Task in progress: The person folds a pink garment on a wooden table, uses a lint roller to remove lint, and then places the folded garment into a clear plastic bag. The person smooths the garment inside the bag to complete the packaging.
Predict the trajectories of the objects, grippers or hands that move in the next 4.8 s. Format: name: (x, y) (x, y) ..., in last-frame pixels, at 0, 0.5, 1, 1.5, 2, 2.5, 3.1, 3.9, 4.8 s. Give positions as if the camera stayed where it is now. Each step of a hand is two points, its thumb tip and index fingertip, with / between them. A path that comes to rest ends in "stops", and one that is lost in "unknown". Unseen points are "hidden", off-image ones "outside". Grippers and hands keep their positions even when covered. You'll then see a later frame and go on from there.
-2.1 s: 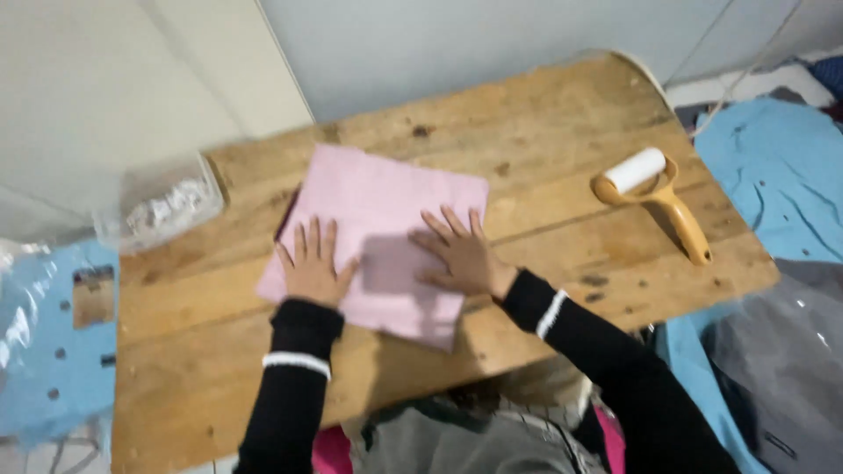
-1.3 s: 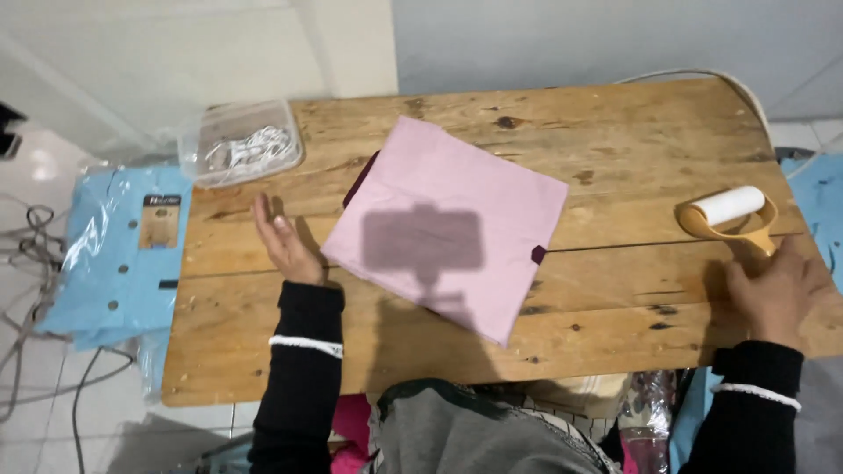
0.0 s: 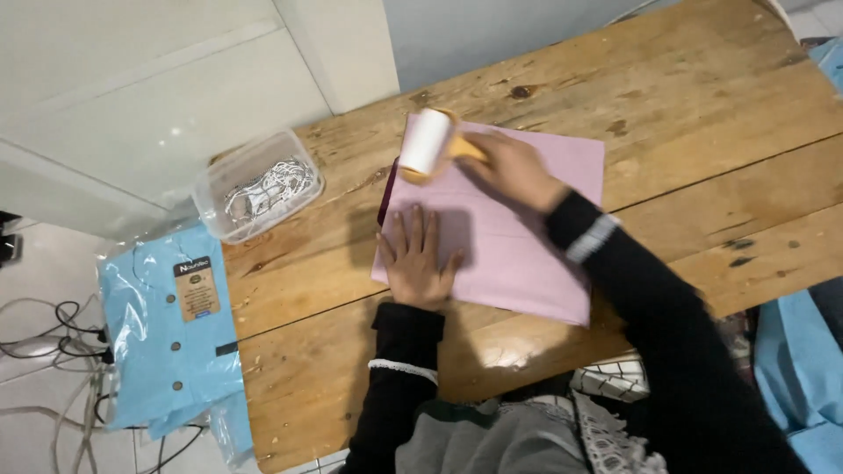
pink folded shirt with maroon trim: (494, 221) (494, 221) (494, 221) (494, 221) (487, 219) (538, 171) (550, 179) (540, 198) (540, 198)
lint roller with orange handle: (441, 147) (602, 167) (600, 290) (764, 202) (778, 204) (778, 204) (778, 204) (592, 199) (476, 237)
left hand: (461, 252)/(433, 212) (460, 251)/(436, 212) (461, 254)/(438, 215) (543, 180)/(542, 147) (539, 159)/(534, 145) (495, 90)/(500, 79) (483, 239)/(477, 226) (501, 300)/(500, 280) (496, 306)/(446, 269)
right hand: (459, 161)/(462, 135) (623, 191)/(630, 162) (634, 307)/(621, 277) (781, 229)/(802, 201) (596, 287)/(607, 246) (626, 205)/(620, 185) (698, 221)/(687, 208) (622, 224)/(628, 188) (503, 260)/(497, 230)

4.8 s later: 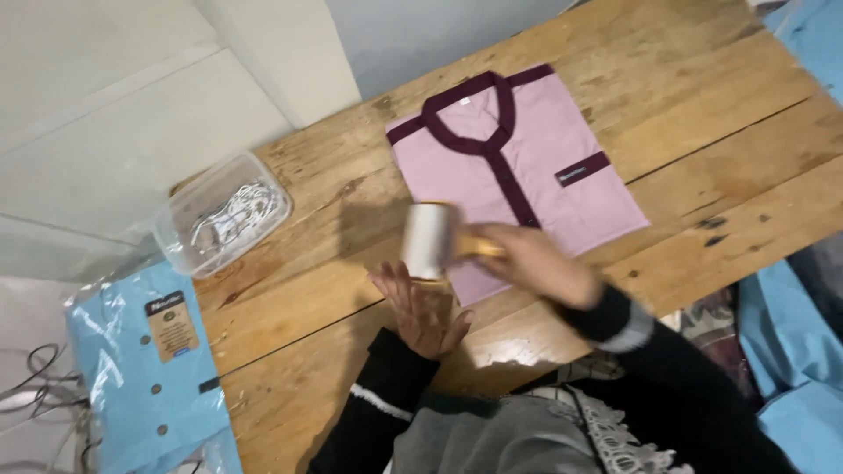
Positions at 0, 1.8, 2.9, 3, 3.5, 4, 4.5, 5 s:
lint roller with orange handle: (445, 244) (707, 128) stops
clear plastic bag: (751, 309) (751, 309) (751, 309) (751, 309) (715, 310) outside (718, 104) (516, 92)
left hand: (473, 312)/(415, 283) (545, 328)/(538, 284) (557, 274)/(533, 218) (559, 272)/(536, 218) (572, 270)/(537, 218) (661, 285)/(659, 211) (586, 173)/(551, 127) (350, 97)/(357, 95)
right hand: (474, 265)/(465, 235) (629, 192)/(640, 140) (731, 277)/(738, 255) (762, 295)/(775, 277) (677, 337)/(687, 321) outside outside outside

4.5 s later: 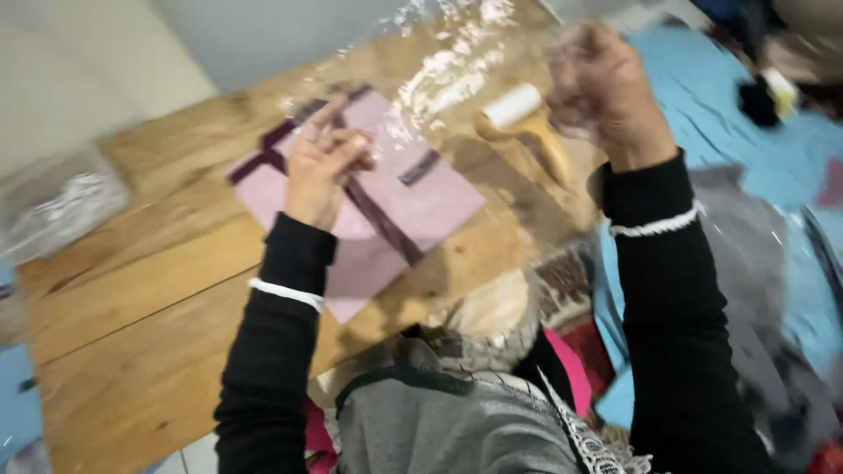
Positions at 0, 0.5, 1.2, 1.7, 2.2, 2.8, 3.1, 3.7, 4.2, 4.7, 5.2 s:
pink folded shirt with maroon trim: (362, 204) (362, 204) (362, 204) (362, 204) (362, 204) (360, 197) (387, 189) (414, 168) (370, 98) (382, 166) (375, 165)
clear plastic bag: (428, 72) (239, 46) (274, 38) (244, 195) (232, 269) (200, 270) stops
left hand: (362, 140)/(339, 101) (86, 47)/(93, 46) (132, 65)/(130, 59) (117, 143)/(164, 124) (142, 289)/(118, 244) (221, 208)/(204, 169) (296, 166)/(286, 130) (315, 132)/(318, 111) (326, 175)/(328, 182) (356, 273)/(354, 245) (376, 246)/(376, 209)
right hand: (560, 89)/(565, 58) outside (436, 5)/(431, 3) (354, 283)/(326, 289) (349, 256)/(338, 234) (359, 127)/(370, 105) (386, 110)/(391, 82) (446, 76)/(441, 54) (507, 102)/(496, 95) (456, 161)/(470, 135) (420, 154)/(396, 117)

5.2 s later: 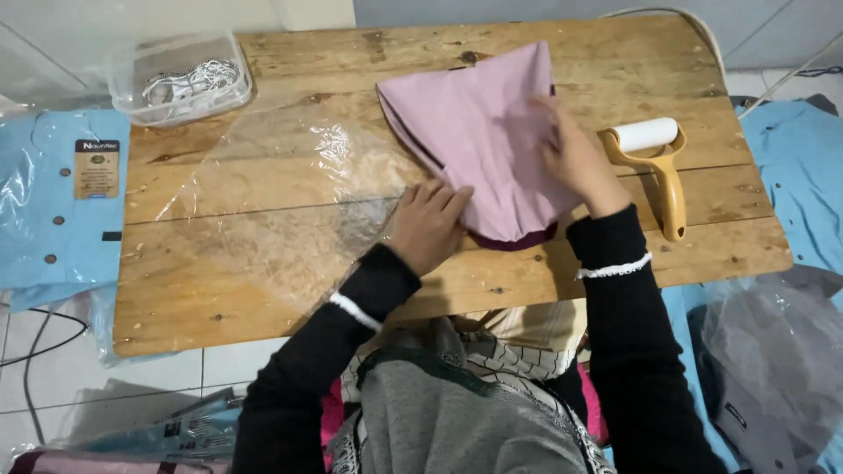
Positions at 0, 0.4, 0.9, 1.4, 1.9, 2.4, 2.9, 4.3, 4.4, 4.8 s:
pink folded shirt with maroon trim: (485, 145) (459, 120) (572, 133) (594, 222) (532, 309) (547, 272) (579, 252) (623, 210) (626, 204) (569, 198)
clear plastic bag: (290, 198) (290, 198) (315, 205) (327, 197) (399, 165) (430, 137) (461, 125) (557, 85) (558, 80) (521, 78)
left hand: (456, 225)/(472, 189) (504, 232)/(511, 194) (416, 258)/(404, 229) (421, 241)/(419, 238) (441, 227)/(442, 218) (477, 207)/(482, 204) (484, 201)/(482, 206) (555, 177)/(575, 162) (568, 181)/(595, 164) (499, 215)/(501, 143)
right hand: (539, 150)/(530, 105) (489, 157)/(493, 144) (640, 163)/(628, 150) (727, 276)/(710, 258) (650, 327)/(633, 319) (634, 322)/(621, 310) (664, 311)/(651, 296) (681, 266)/(678, 248) (681, 262)/(677, 244) (607, 236)/(602, 218)

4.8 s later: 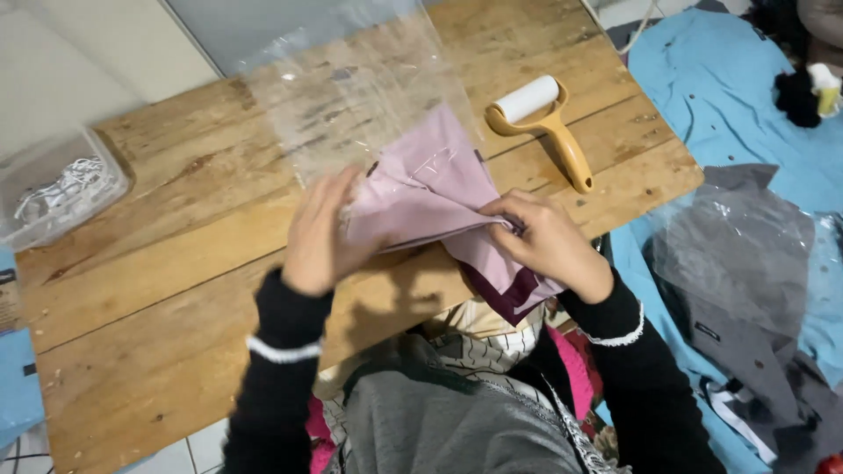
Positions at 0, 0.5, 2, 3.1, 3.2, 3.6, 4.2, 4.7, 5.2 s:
pink folded shirt with maroon trim: (441, 204) (431, 195) (393, 213) (381, 194) (384, 200) (408, 248) (409, 251) (413, 232) (415, 213)
clear plastic bag: (362, 99) (374, 99) (308, 118) (313, 115) (313, 119) (348, 155) (367, 167) (369, 145) (345, 141)
left hand: (390, 236)/(363, 169) (334, 224)/(326, 204) (312, 223)/(308, 220) (307, 235)/(298, 233) (301, 241)/(294, 236) (318, 292)/(312, 288) (324, 282)/(316, 286) (325, 255)/(320, 253) (323, 250)/(320, 249)
right hand: (491, 228)/(480, 213) (482, 217)/(473, 204) (363, 262)/(348, 217) (431, 138)/(436, 131) (440, 143)/(440, 136) (466, 215)/(468, 178) (470, 230)/(481, 197) (330, 234)/(323, 217) (305, 202)/(306, 177)

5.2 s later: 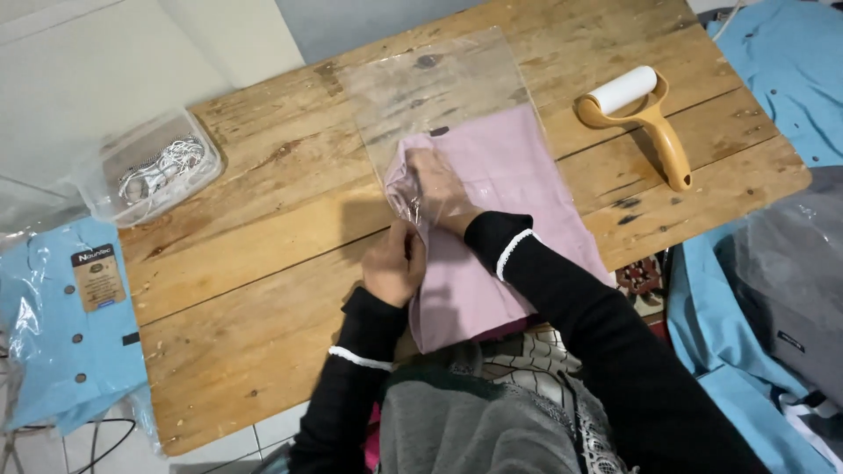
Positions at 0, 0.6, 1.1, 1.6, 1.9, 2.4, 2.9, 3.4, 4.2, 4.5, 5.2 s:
pink folded shirt with maroon trim: (501, 204) (474, 198) (449, 171) (456, 174) (460, 153) (458, 162) (441, 152) (425, 124) (422, 113) (423, 110) (415, 99)
clear plastic bag: (445, 129) (439, 117) (419, 105) (428, 116) (428, 107) (436, 114) (427, 114) (419, 105) (418, 107) (410, 106) (393, 97)
left hand: (414, 238)/(412, 237) (410, 231)/(407, 233) (399, 231)/(393, 231) (407, 232)/(400, 228) (406, 190)/(402, 188) (402, 215)/(400, 201) (389, 229)/(384, 212) (384, 214)/(387, 201) (404, 220)/(407, 201) (414, 217)/(417, 199) (405, 211)/(409, 195)
right hand: (391, 190)/(392, 165) (433, 206)/(435, 161) (401, 178)/(401, 138) (468, 316)/(446, 238) (486, 229)/(472, 200) (472, 239)/(444, 221) (454, 232)/(423, 217) (461, 204)/(429, 171) (419, 195)/(391, 166) (363, 139)/(354, 105) (327, 130)/(317, 97)

